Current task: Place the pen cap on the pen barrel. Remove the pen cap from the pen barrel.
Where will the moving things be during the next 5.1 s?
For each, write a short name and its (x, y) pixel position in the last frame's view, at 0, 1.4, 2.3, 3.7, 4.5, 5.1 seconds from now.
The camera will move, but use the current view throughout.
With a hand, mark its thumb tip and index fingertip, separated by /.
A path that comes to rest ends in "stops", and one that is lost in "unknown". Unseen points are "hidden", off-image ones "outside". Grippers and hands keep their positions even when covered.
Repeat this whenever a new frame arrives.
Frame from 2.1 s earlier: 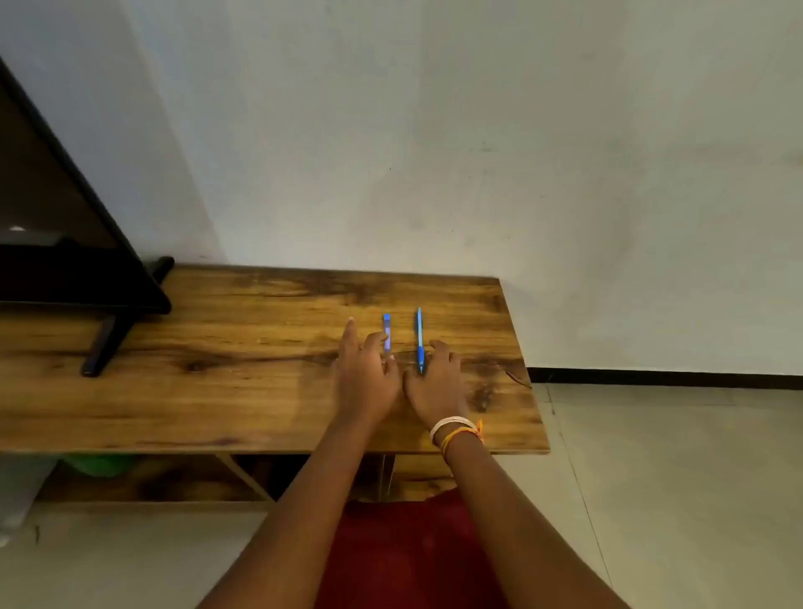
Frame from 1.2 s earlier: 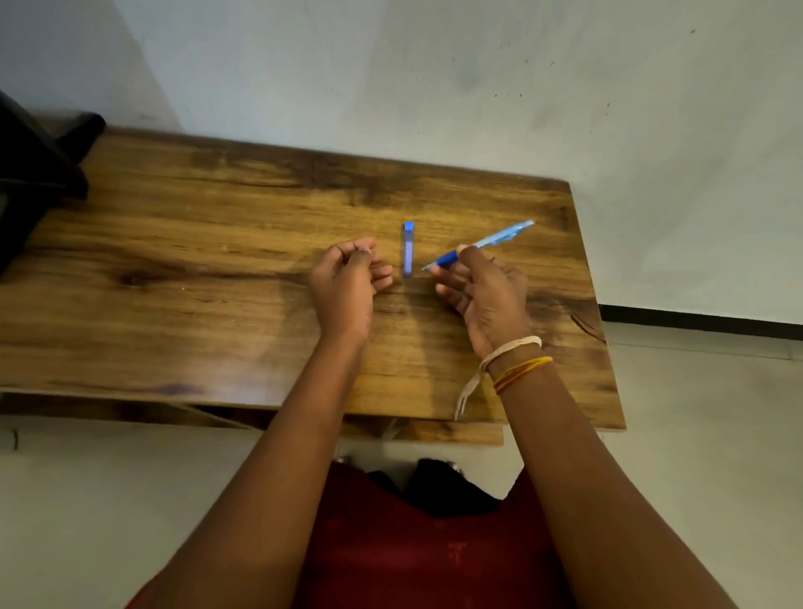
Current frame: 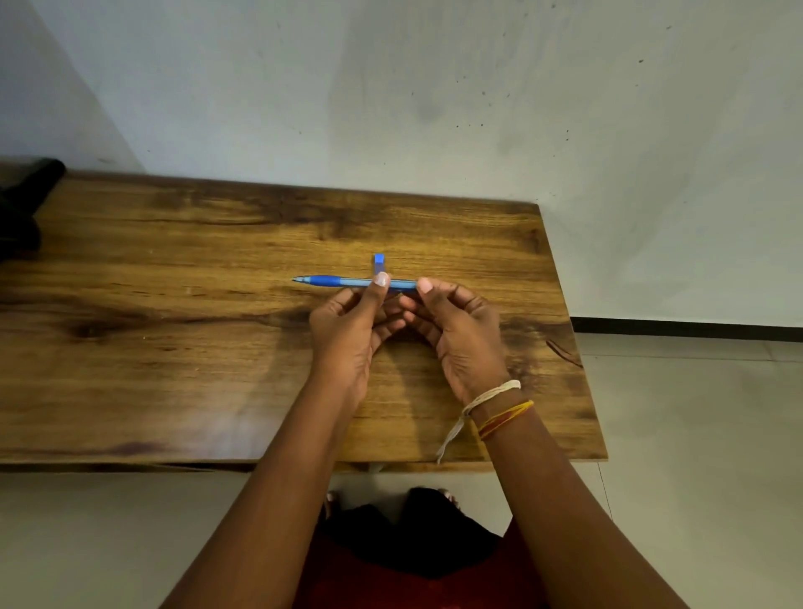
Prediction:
blue mechanical pencil: (360, 283) (352, 283) (352, 282) (435, 266) stops
translucent purple lead case: (378, 271) (378, 271) (378, 271) (378, 271) (384, 294) (350, 277)
small blue lead case cap: (379, 259) (379, 259) (379, 259) (379, 259) (410, 276) (385, 280)
left hand: (384, 274)/(390, 281) (377, 276)/(381, 280) (379, 277)/(381, 279) (332, 280)/(333, 274) (377, 298)/(374, 289) (357, 274)/(364, 271)
right hand: (422, 284)/(416, 282) (418, 291)/(413, 283) (511, 292)/(505, 286) (407, 286)/(420, 265) (410, 285)/(407, 262) (386, 286)/(389, 272)

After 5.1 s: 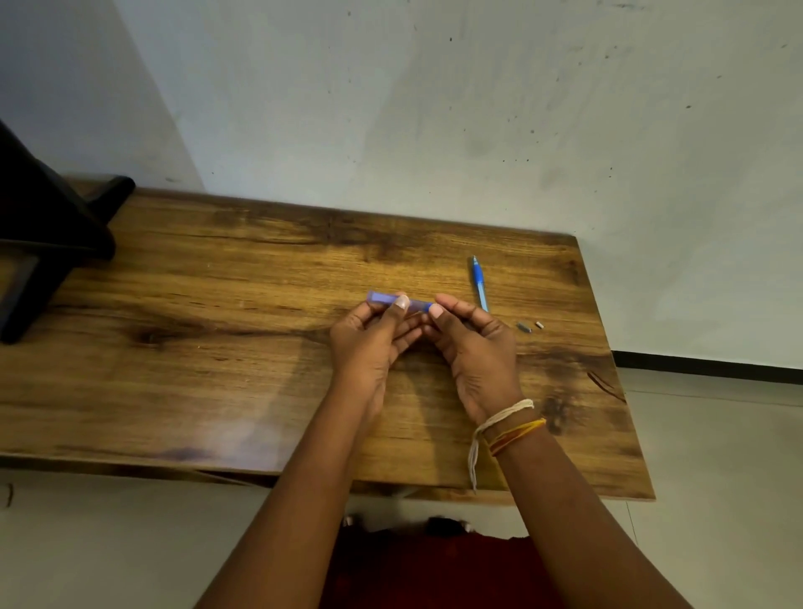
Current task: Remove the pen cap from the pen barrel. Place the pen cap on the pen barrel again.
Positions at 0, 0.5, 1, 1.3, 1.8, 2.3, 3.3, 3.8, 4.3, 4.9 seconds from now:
blue mechanical pencil: (482, 295) (482, 295) (482, 295) (482, 295) (482, 295) (482, 295) (482, 295) (482, 295) (481, 300) (510, 297)
translucent purple lead case: (398, 301) (398, 308) (402, 304) (411, 304) (408, 303) (397, 303) (406, 323) (426, 329) stops
small blue lead case cap: (430, 306) (432, 309) (513, 315) (557, 318) stops
left hand: (405, 299)/(411, 297) (402, 303)/(409, 303) (406, 300)/(415, 301) (412, 301)/(419, 302) (409, 299)/(411, 299) (403, 297)/(406, 294) (397, 305)/(369, 288) (445, 305)/(443, 303) (417, 297)/(418, 302) (410, 291)/(409, 295)
right hand: (432, 312)/(435, 298) (434, 311)/(436, 300) (561, 301)/(564, 299) (575, 309)/(577, 307) (448, 306)/(433, 301) (437, 326)/(422, 314) (498, 314)/(499, 303) (463, 311)/(460, 298) (473, 316)/(488, 310) (476, 302)/(466, 308)

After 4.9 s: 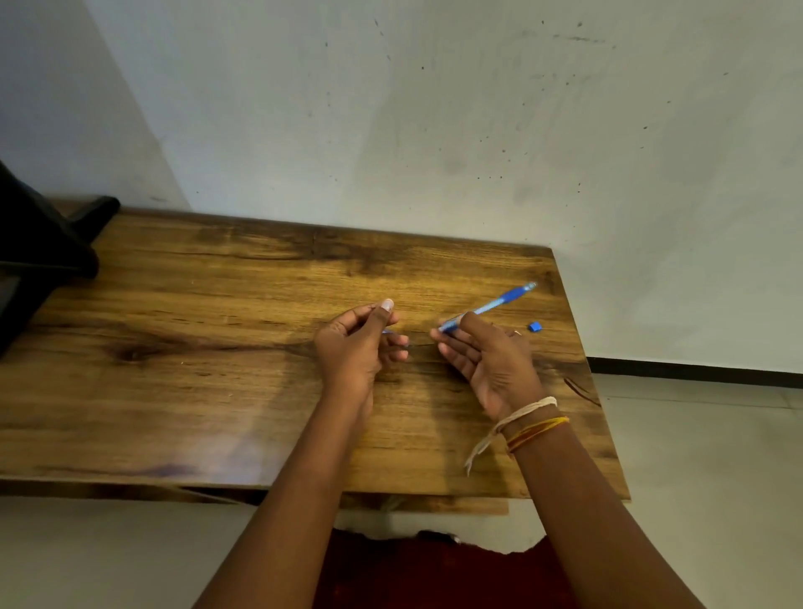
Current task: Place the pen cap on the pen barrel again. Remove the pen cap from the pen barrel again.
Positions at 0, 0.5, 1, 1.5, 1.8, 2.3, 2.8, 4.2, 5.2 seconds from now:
blue mechanical pencil: (487, 308) (492, 312) (478, 308) (476, 307) (478, 306) (475, 308) (475, 308) (436, 285) (442, 306)
tiny white pencil eraser: (517, 333) hidden hidden hidden hidden hidden hidden (520, 331) (473, 294)
thin pencil lead: hidden (411, 319) (425, 311) (424, 310) hidden hidden hidden hidden hidden
left hand: (391, 303)/(391, 307) (404, 296)/(409, 297) (417, 298)/(420, 296) (414, 299)/(416, 295) (414, 299)/(414, 292) (408, 297)/(410, 290) (413, 301)/(413, 292) (435, 290)/(443, 268) (448, 302)/(462, 282)
right hand: (456, 313)/(447, 319) (468, 305)/(453, 302) (464, 304)/(451, 296) (459, 306)/(452, 298) (459, 304)/(452, 298) (457, 305)/(450, 298) (457, 304)/(450, 300) (525, 331)/(525, 327) (472, 292)/(484, 275)

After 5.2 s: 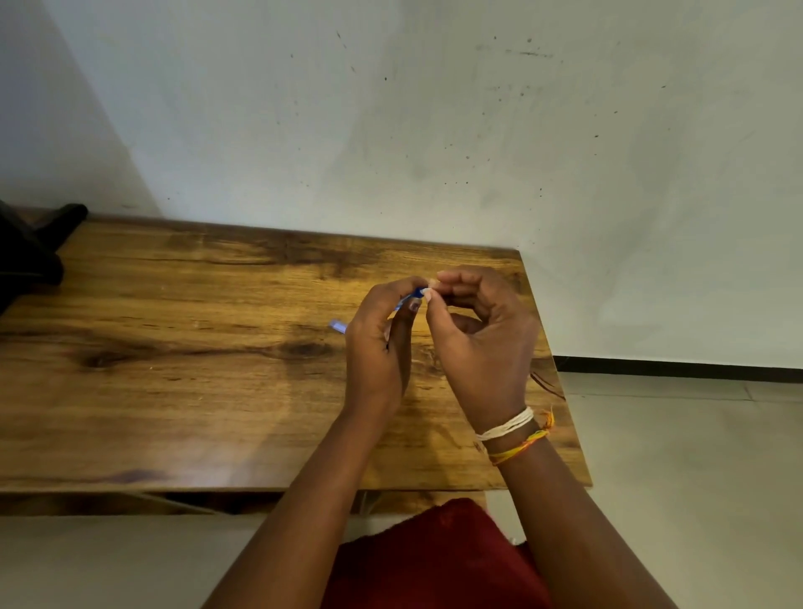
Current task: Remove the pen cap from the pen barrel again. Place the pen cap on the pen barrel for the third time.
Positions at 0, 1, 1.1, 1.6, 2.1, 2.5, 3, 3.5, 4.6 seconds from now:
blue mechanical pencil: (405, 303) (417, 305) (421, 303) (407, 307) (402, 308) (401, 307) (405, 308) (412, 314) (389, 306)
small translucent pencil end cap: hidden hidden hidden hidden (430, 290) (429, 297) (435, 300) (440, 302) (445, 303)
left hand: (413, 300)/(426, 280) (409, 303)/(421, 286) (410, 300)/(425, 283) (411, 307)/(424, 287) (410, 302)/(422, 284) (408, 303)/(423, 284) (412, 309)/(424, 285) (418, 308)/(426, 285) (384, 300)/(392, 296)
right hand: (432, 289)/(442, 272) (428, 301)/(433, 285) (451, 299)/(462, 277) (470, 329)/(475, 327) (438, 294)/(438, 279) (432, 303)/(435, 290) (425, 303)/(428, 288) (429, 305)/(433, 290) (455, 319)/(450, 298)

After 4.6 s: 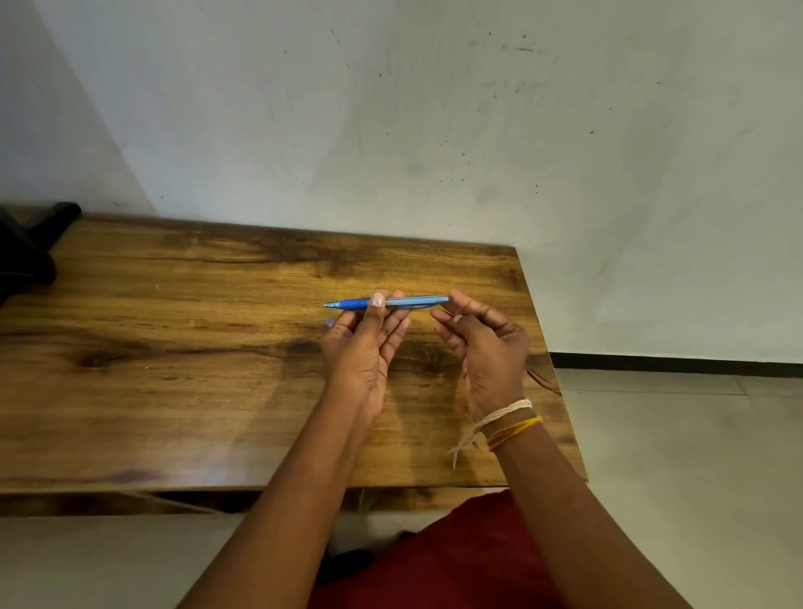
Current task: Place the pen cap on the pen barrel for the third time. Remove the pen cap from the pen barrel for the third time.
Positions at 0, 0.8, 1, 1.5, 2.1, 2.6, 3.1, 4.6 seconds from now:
blue mechanical pencil: (386, 303) (374, 297) (391, 299) (464, 298) (476, 312) (477, 311) (479, 308) (478, 301)
small translucent pencil end cap: (443, 299) (430, 285) (449, 294) (513, 304) (523, 290) (525, 282) (528, 280) (517, 262)
left hand: (381, 297)/(389, 292) (370, 293)/(376, 289) (387, 294)/(393, 289) (378, 300)/(397, 302) (396, 321)/(414, 332) (389, 313)/(421, 337) (384, 312)/(425, 337) (391, 314)/(431, 346)
right hand: (453, 315)/(448, 294) (430, 315)/(439, 280) (426, 305)/(427, 286) (489, 293)/(480, 284) (527, 285)/(503, 290) (528, 272)/(503, 298) (527, 272)/(507, 299) (524, 252)/(485, 279)

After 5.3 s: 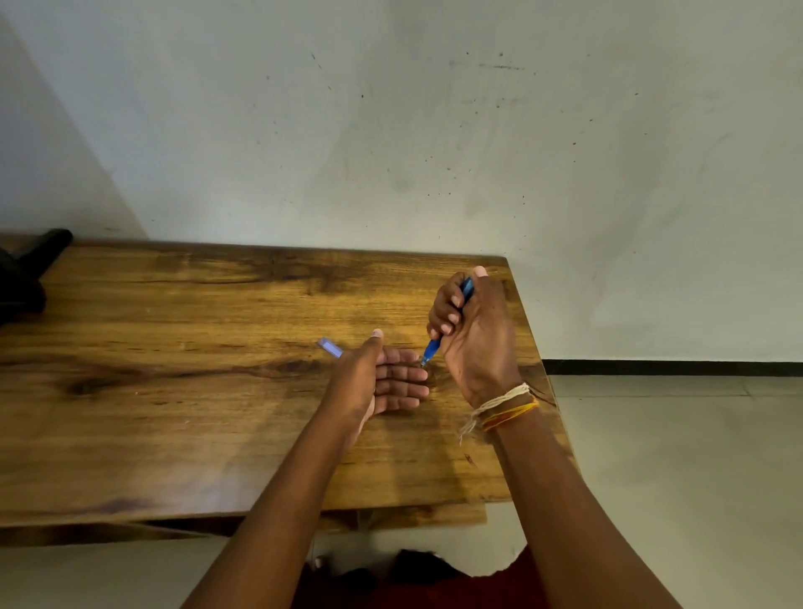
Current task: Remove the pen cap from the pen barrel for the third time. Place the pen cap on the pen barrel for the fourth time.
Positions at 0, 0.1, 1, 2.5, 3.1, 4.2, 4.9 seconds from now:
blue mechanical pencil: (448, 320) (449, 319) (469, 318) (474, 318) (477, 317) (489, 322) (490, 325)
small translucent pencil end cap: (472, 279) (473, 279) (508, 281) (516, 281) (520, 281) (540, 292) (542, 300)
left hand: (379, 330)/(421, 361) (379, 330)/(421, 361) (387, 330)/(428, 363) (386, 330)/(429, 363) (387, 328)/(430, 362) (385, 332)/(437, 365) (384, 328)/(438, 362)
right hand: (477, 268)/(458, 304) (477, 268)/(457, 304) (515, 269)/(484, 304) (517, 272)/(494, 304) (520, 271)/(499, 304) (541, 282)/(517, 308) (542, 291)/(524, 313)

